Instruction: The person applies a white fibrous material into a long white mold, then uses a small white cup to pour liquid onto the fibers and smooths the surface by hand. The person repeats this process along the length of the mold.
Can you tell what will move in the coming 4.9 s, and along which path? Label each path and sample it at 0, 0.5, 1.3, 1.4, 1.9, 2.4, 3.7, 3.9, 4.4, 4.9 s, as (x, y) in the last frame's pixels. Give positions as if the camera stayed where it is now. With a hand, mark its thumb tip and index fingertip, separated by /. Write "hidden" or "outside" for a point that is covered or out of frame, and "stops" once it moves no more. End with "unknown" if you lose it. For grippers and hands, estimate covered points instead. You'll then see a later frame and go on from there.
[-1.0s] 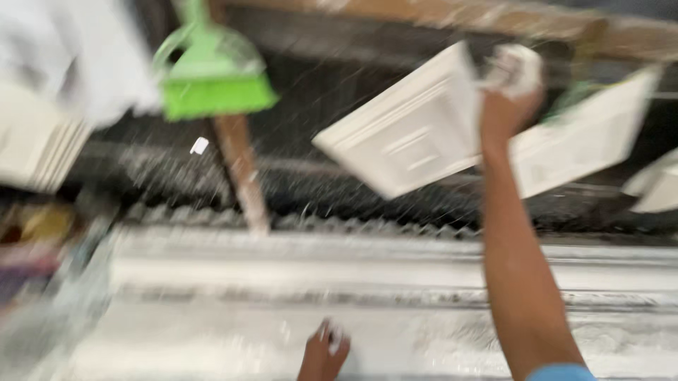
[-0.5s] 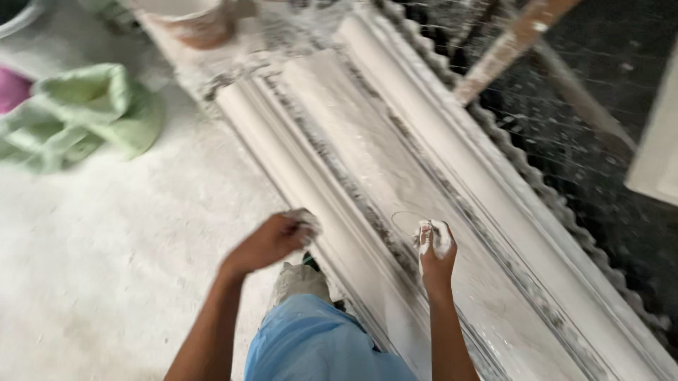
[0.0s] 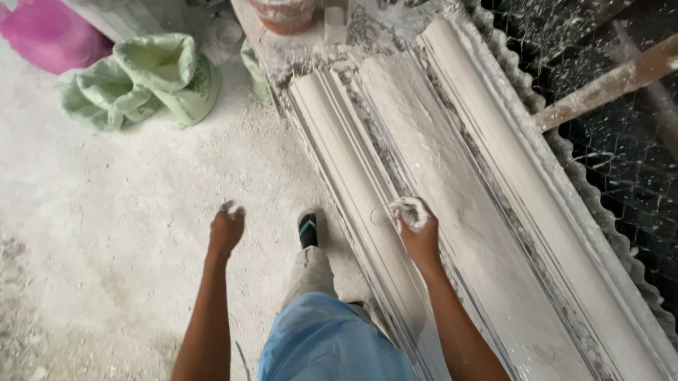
thin wire loop: (382, 216) (375, 93) hidden hidden hidden hidden hidden hidden hidden hidden
left hand: (244, 203)/(234, 196) (372, 83)/(372, 83) (376, 89)/(372, 90) (372, 94)/(369, 95) (373, 72)/(382, 63) (367, 87)/(372, 79) (387, 127)/(389, 121) (405, 162)/(410, 154) (385, 122)/(387, 113) (387, 119)/(390, 108)
right hand: (397, 208)/(397, 201) (381, 110)/(387, 99) (360, 106)/(383, 98) (361, 103)/(383, 99) (389, 83)/(402, 78) (391, 102)/(397, 100) (432, 194)/(442, 195) (438, 188)/(446, 181) (404, 90)/(413, 98) (410, 98)/(412, 90)

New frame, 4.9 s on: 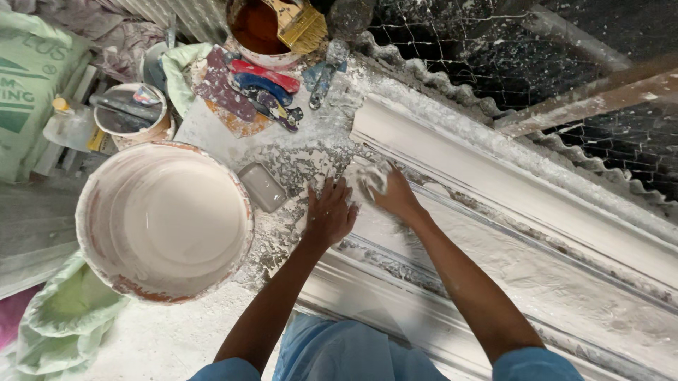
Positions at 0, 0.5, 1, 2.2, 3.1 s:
left hand: (355, 206)/(347, 188) (357, 200)/(349, 181) (370, 217)/(360, 202) (327, 229)/(318, 214) (356, 208)/(350, 192)
right hand: (367, 183)/(362, 171) (416, 236)/(417, 223) (461, 270)/(459, 250) (350, 232)/(351, 213) (402, 230)/(410, 201)

